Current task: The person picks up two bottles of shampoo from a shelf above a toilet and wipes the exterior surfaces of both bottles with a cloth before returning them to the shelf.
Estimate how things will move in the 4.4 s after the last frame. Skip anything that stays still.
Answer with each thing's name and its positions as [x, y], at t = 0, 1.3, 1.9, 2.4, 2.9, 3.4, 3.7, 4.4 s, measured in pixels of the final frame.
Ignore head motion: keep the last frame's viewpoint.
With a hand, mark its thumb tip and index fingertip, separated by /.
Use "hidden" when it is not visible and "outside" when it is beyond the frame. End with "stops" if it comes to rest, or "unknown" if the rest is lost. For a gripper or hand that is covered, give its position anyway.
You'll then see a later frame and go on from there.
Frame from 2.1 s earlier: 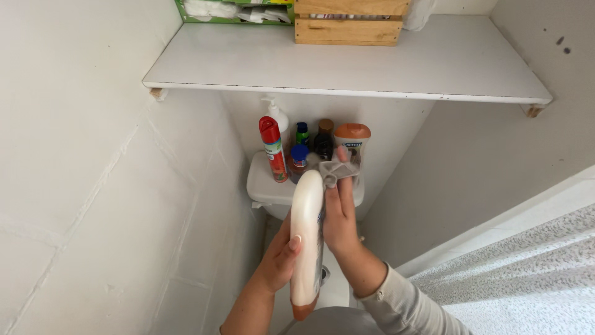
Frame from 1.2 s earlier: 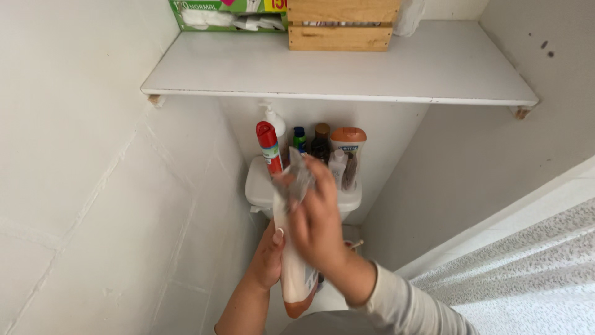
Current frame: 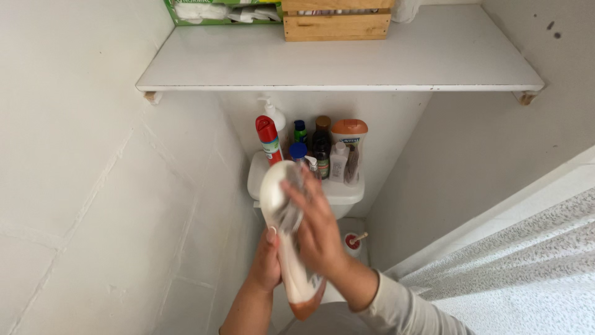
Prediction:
white shampoo bottle with orange cap: [292, 240] [298, 239] [302, 237] [291, 231] [296, 240] [302, 260] [296, 250] [298, 254]
gray cloth: [293, 207] [309, 192] [328, 186] [308, 200] [273, 221] [265, 225] [329, 167] [295, 165]
left hand: [271, 234]/[294, 209] [273, 228]/[297, 202] [280, 227]/[303, 201] [258, 218]/[290, 193] [278, 221]/[302, 203] [290, 238]/[305, 213] [275, 239]/[300, 212] [281, 241]/[301, 220]
right hand: [304, 220]/[280, 189] [315, 211]/[304, 170] [319, 192]/[318, 158] [320, 215]/[308, 175] [292, 227]/[267, 192] [277, 233]/[268, 220] [324, 171]/[305, 170] [296, 185]/[283, 164]

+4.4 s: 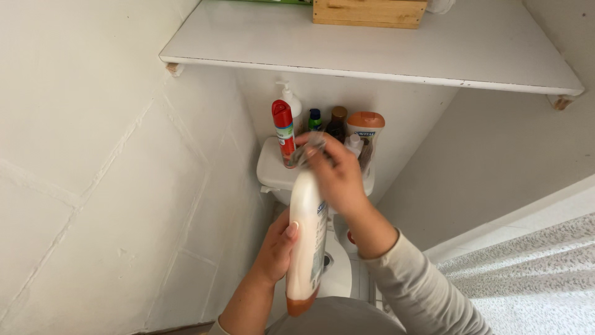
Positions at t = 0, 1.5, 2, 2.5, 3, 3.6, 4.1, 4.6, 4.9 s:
white shampoo bottle with orange cap: [308, 239] [309, 244] [279, 208] [302, 243] [317, 242] [315, 222] [322, 245] [286, 278] [275, 272]
gray cloth: [311, 150] [310, 177] [277, 240] [322, 162] [318, 171] [309, 203] [304, 224] [248, 266] [291, 192]
left hand: [292, 225]/[312, 207] [297, 228]/[314, 210] [265, 211]/[284, 192] [275, 227]/[307, 211] [299, 222]/[319, 208] [295, 211]/[311, 196] [300, 222]/[316, 203] [278, 254]/[290, 230] [261, 264]/[287, 237]
right hand: [311, 170]/[299, 148] [306, 186]/[301, 181] [286, 241]/[280, 206] [329, 165]/[315, 163] [311, 176]/[306, 169] [315, 218]/[304, 188] [310, 225]/[292, 204] [247, 259]/[248, 247] [288, 200]/[285, 186]

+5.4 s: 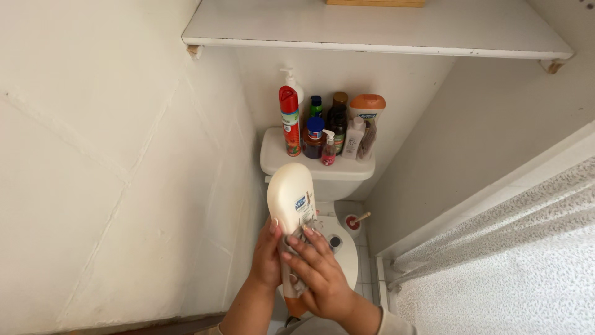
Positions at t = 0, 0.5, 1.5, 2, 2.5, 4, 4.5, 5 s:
white shampoo bottle with orange cap: [294, 228] [305, 250] [308, 270] [301, 252] [294, 240] [293, 188] [281, 189] [294, 205]
gray cloth: [296, 261] [313, 227] [299, 227] [325, 180] [305, 214] [308, 207] [332, 222] [308, 199]
left hand: [270, 220]/[297, 206] [290, 226]/[315, 208] [293, 262]/[316, 228] [295, 243]/[307, 212] [269, 224]/[299, 212] [272, 183]/[297, 170] [234, 170]/[265, 146] [258, 188]/[291, 164]
right hand: [307, 275]/[290, 252] [313, 231]/[308, 203] [297, 231]/[291, 214] [321, 179]/[309, 167] [320, 222]/[304, 184] [328, 214]/[315, 171] [332, 206]/[323, 184] [319, 202]/[297, 164]

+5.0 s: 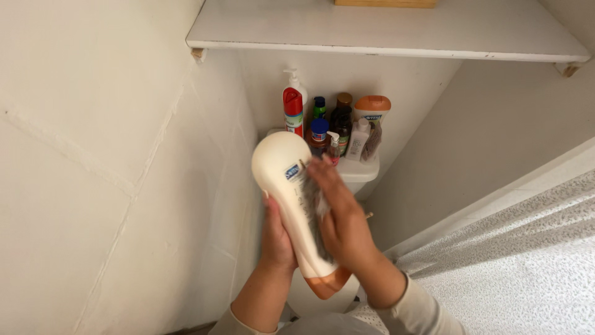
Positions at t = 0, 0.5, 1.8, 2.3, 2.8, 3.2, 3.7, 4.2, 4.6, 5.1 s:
white shampoo bottle with orange cap: [299, 214] [274, 191] [295, 196] [309, 178] [374, 219] [368, 224] [338, 234] [331, 250] [308, 204] [355, 155]
gray cloth: [314, 209] [305, 236] [331, 248] [340, 221] [355, 127] [365, 140] [313, 153] [286, 197] [314, 187] [385, 189]
left hand: [262, 196]/[296, 170] [230, 201]/[258, 162] [283, 229]/[254, 162] [290, 212]/[294, 173] [352, 225]/[341, 173] [351, 225]/[339, 174] [302, 223]/[328, 189] [269, 199]/[297, 174] [309, 210]/[262, 159] [271, 154]/[268, 95]
right hand: [325, 212]/[303, 173] [301, 279]/[274, 262] [336, 208]/[313, 207] [357, 226]/[355, 182] [368, 135]/[352, 110] [379, 131]/[345, 138] [314, 155]/[313, 158] [292, 206]/[276, 177] [322, 202]/[308, 177] [388, 179]/[374, 183]

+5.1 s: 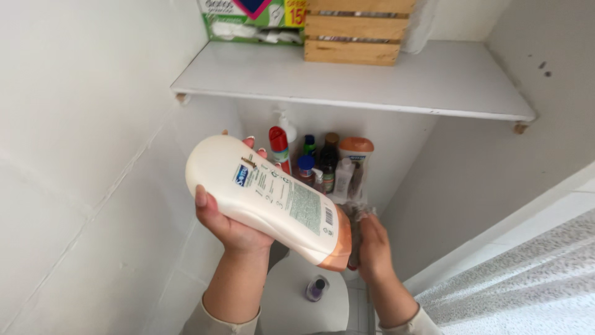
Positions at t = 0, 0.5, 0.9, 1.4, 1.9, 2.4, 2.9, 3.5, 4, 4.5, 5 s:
white shampoo bottle with orange cap: [271, 202] [414, 69] [460, 41] [525, 9] outside [503, 20] stops
white shampoo bottle with orange cap: [355, 160] [355, 160] [355, 160] [355, 160] [355, 160] [355, 160] [355, 160] [357, 161] [370, 165] [385, 169] [403, 175]
gray cloth: [357, 228] [460, 182] [467, 191] [507, 169] [510, 160] [459, 173] [381, 151] hidden hidden [390, 189] [427, 184]
left hand: [201, 194]/[225, 137] [445, 62]/outside outside [507, 82]/[479, 30] [506, 54]/[483, 32] [528, 62]/[519, 40] [390, 187]/[388, 185] [346, 206]/[346, 206] [352, 151]/[346, 149] [365, 143]/[358, 138] [396, 175]/[396, 155]
right hand: [360, 218]/[348, 221] [470, 182]/[492, 156] [481, 190]/[494, 167] [518, 169]/[530, 148] [518, 162]/[532, 139] [479, 168]/[470, 159] [387, 151]/[386, 142] [372, 128]/[373, 124] [375, 145]/[377, 143] [388, 163]/[390, 163] [411, 181]/[420, 166]

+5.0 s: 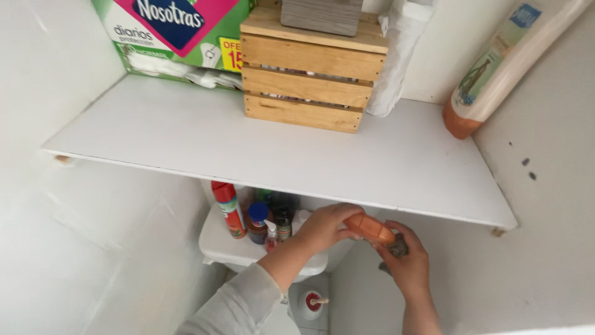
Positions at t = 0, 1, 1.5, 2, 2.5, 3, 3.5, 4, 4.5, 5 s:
white shampoo bottle with orange cap: [368, 229] outside outside outside hidden outside hidden outside hidden hidden
gray cloth: [395, 249] [394, 312] [205, 297] outside outside outside outside outside outside outside
left hand: [357, 237]/[360, 210] outside/[269, 299] outside/[246, 312] outside/[235, 333] outside outside outside outside outside outside
right hand: [376, 243]/[388, 223] outside/[435, 297] outside/[174, 334] outside outside outside outside outside outside outside

